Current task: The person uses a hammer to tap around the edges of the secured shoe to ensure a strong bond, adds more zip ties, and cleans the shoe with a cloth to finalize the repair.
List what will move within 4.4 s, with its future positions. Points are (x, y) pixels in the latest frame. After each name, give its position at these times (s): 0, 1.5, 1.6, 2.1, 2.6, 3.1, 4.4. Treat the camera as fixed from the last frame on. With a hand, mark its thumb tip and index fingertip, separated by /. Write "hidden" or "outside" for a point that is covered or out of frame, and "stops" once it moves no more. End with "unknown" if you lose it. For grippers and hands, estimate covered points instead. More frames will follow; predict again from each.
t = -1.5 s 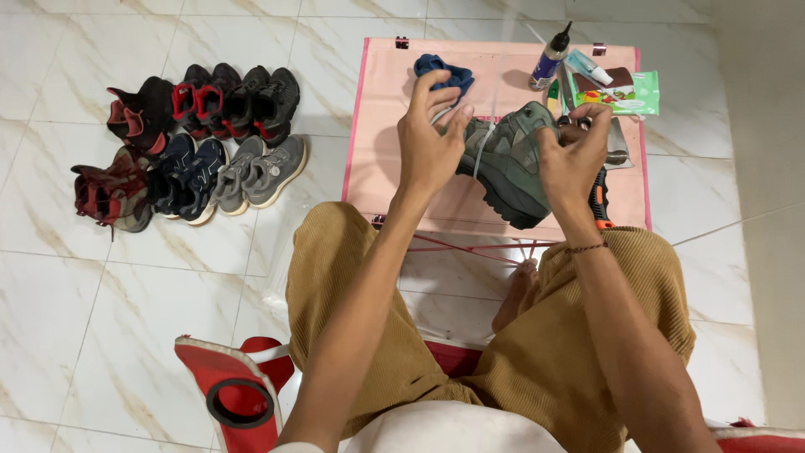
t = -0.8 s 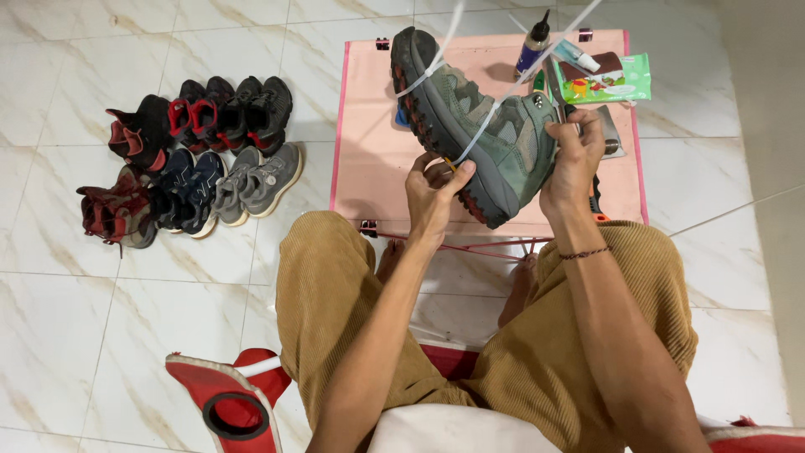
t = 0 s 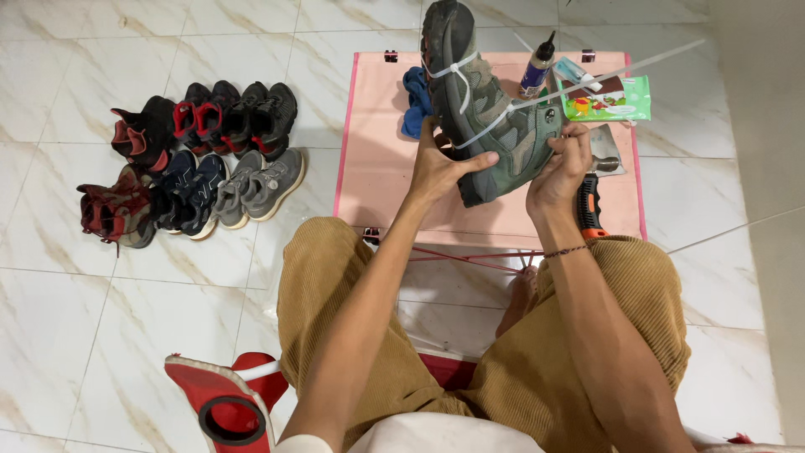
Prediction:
gray-green hiking boot bound with white zip ties: (488, 116) (461, 145) (459, 147) (451, 151) (460, 146) (449, 142) (455, 140)
left hand: (496, 156)/(450, 114) (426, 65)/(429, 62) (435, 69)/(435, 76) (427, 74)/(434, 81) (475, 100)/(461, 61) (460, 105)/(454, 69) (472, 110)/(456, 59)
right hand: (558, 140)/(571, 132) (445, 117)/(453, 75) (447, 118)/(458, 77) (433, 127)/(453, 90) (446, 118)/(465, 65) (456, 115)/(459, 64) (467, 97)/(464, 58)

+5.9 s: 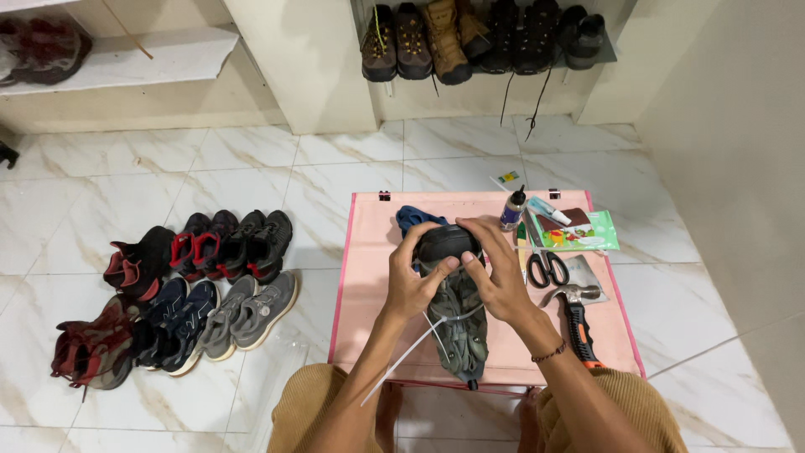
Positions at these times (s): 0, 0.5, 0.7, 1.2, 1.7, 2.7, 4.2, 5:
gray-green hiking boot bound with white zip ties: (455, 299) (461, 304) (459, 305) (458, 307) (460, 306) (471, 297) (485, 282) (489, 284)
left hand: (458, 256)/(443, 225) (461, 265)/(449, 231) (462, 268)/(447, 232) (459, 263)/(444, 228) (455, 265)/(441, 233) (460, 258)/(449, 238) (483, 300)/(460, 238) (503, 291)/(465, 242)
right hand: (466, 251)/(458, 219) (466, 261)/(467, 222) (468, 260)/(466, 228) (467, 258)/(463, 226) (469, 257)/(469, 224) (486, 244)/(466, 219) (508, 219)/(483, 213) (501, 222)/(479, 212)

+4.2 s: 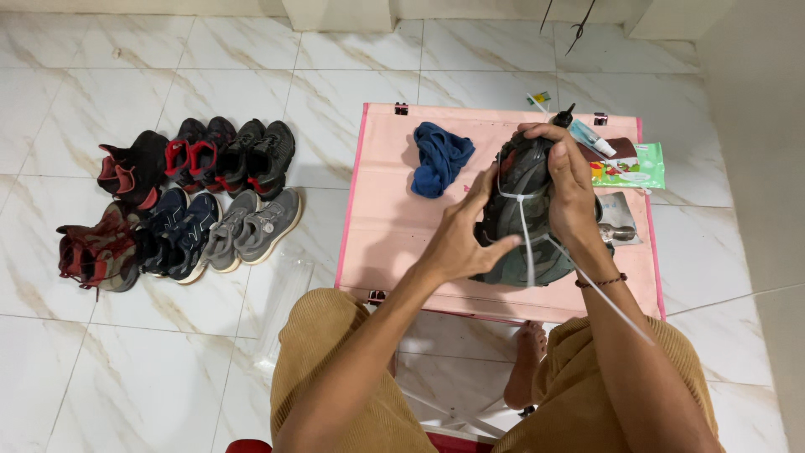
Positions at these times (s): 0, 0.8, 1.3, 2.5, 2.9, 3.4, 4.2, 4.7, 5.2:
gray-green hiking boot bound with white zip ties: (519, 216) (523, 219) (521, 253) (502, 229) (492, 242) (483, 234) stops
left hand: (515, 237)/(496, 163) (535, 228)/(499, 169) (530, 260)/(515, 191) (504, 244)/(497, 172) (527, 221)/(522, 176) (502, 196)/(494, 172) (483, 178)/(473, 153) (512, 202)/(501, 164) (497, 195)/(494, 161)
right hand: (561, 143)/(528, 133) (554, 146)/(525, 131) (592, 152)/(540, 182) (522, 188)/(554, 141) (486, 212)/(517, 158) (484, 214)/(515, 157) (493, 192)/(518, 149) (505, 186)/(512, 147) (513, 180)/(519, 146)

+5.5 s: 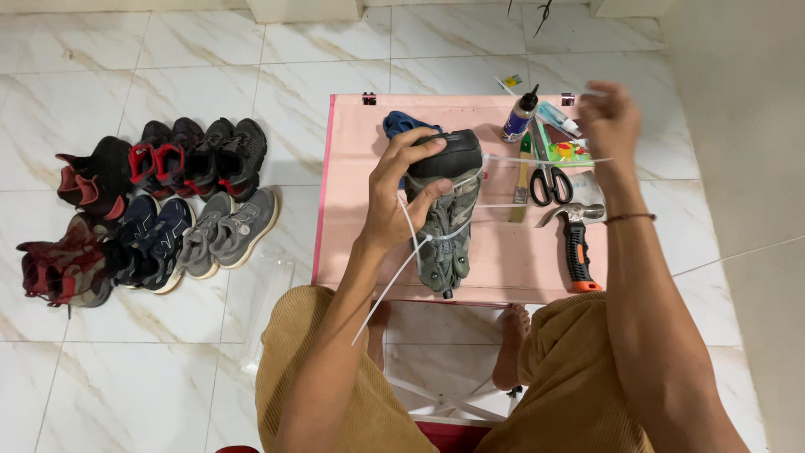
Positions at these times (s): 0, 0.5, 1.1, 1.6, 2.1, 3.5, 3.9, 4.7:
gray-green hiking boot bound with white zip ties: (445, 211) (444, 213) (452, 213) (452, 207) (460, 209) (471, 225) stops
glue bottle with blue label and black nozzle: (519, 118) (520, 101) (566, 107) (534, 108) (539, 114) (564, 169) (568, 168) (569, 163)
left hand: (448, 178)/(441, 145) (464, 177)/(441, 140) (459, 164)/(430, 136) (457, 155)/(420, 126) (462, 157)/(419, 127) (470, 173)/(430, 140) (474, 175)/(435, 141) (478, 177)/(437, 144)
right hand: (581, 104)/(587, 84) (507, 115)/(528, 102) (627, 114)/(596, 92) (580, 117)/(571, 109) (565, 118)/(577, 120) (526, 195)/(542, 150) (533, 190)/(549, 148) (546, 184)/(558, 147)

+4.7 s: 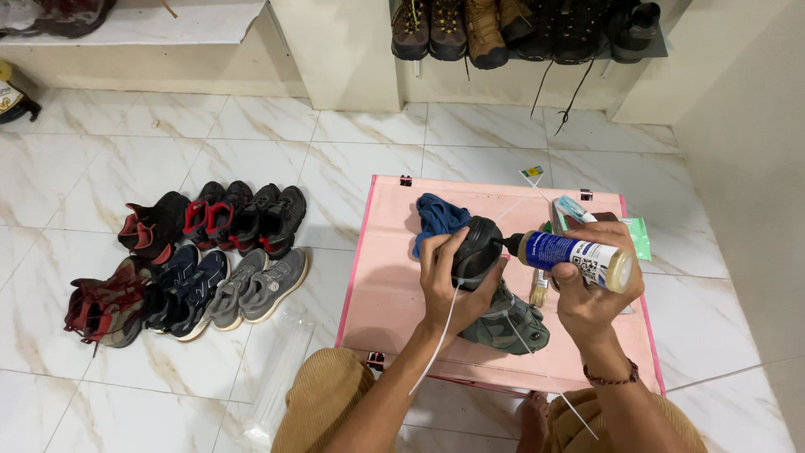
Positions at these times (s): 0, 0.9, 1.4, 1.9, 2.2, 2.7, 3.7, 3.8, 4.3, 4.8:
glue bottle with blue label and black nozzle: (571, 257) (575, 259) (580, 247) (583, 250) (575, 266) (554, 295) (557, 290) (566, 282) (584, 255) (584, 241)
left hand: (501, 256)/(467, 225) (503, 264)/(470, 235) (502, 273)/(473, 245) (501, 274)/(470, 246) (502, 270)/(471, 243) (495, 273)/(465, 238) (494, 271)/(465, 237) (498, 270)/(465, 237) (500, 276)/(469, 240) (497, 274)/(470, 243)
right hand: (562, 268)/(573, 237) (570, 252)/(594, 230) (582, 234)/(627, 219) (590, 247)/(586, 228) (563, 284)/(578, 245) (530, 310)/(557, 266) (534, 308)/(563, 265) (546, 297)/(569, 260) (584, 261)/(594, 236) (598, 229)/(615, 211)

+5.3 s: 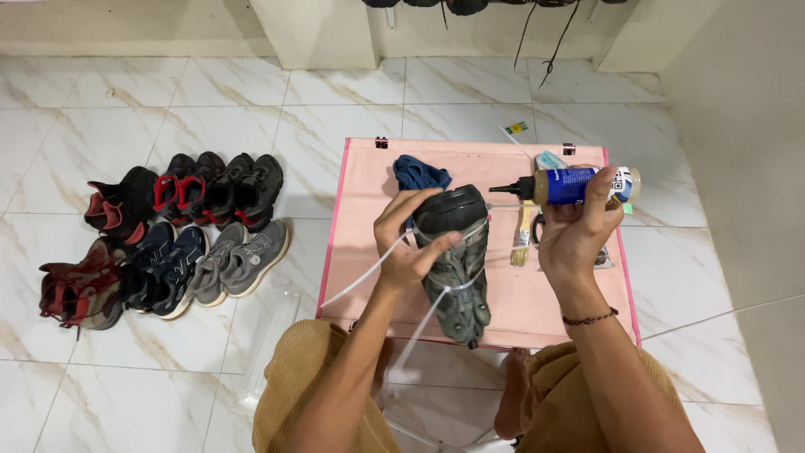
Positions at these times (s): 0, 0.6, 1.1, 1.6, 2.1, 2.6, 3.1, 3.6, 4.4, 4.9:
gray-green hiking boot bound with white zip ties: (454, 262) (445, 257) (443, 259) (444, 260) (443, 256) (436, 259) (428, 255) (431, 260) (438, 268) (449, 270)
glue bottle with blue label and black nozzle: (576, 186) (572, 191) (549, 200) (552, 200) (615, 171) (591, 152) (514, 154) (492, 184) (499, 177) (499, 177)
left hand: (459, 232)/(439, 191) (432, 222)/(427, 180) (433, 226)/(429, 183) (433, 229)/(429, 184) (435, 218)/(422, 183) (445, 224)/(424, 188) (435, 215)/(406, 196) (444, 225)/(421, 199) (459, 234)/(440, 198) (475, 237)/(456, 188)
right hand: (609, 170)/(585, 176) (589, 176)/(577, 183) (574, 187)/(579, 186) (577, 185)/(585, 189) (655, 153)/(628, 159) (615, 156)/(610, 154) (520, 171)/(529, 154) (482, 196)/(502, 166) (596, 139)/(607, 135) (543, 155)/(530, 205)

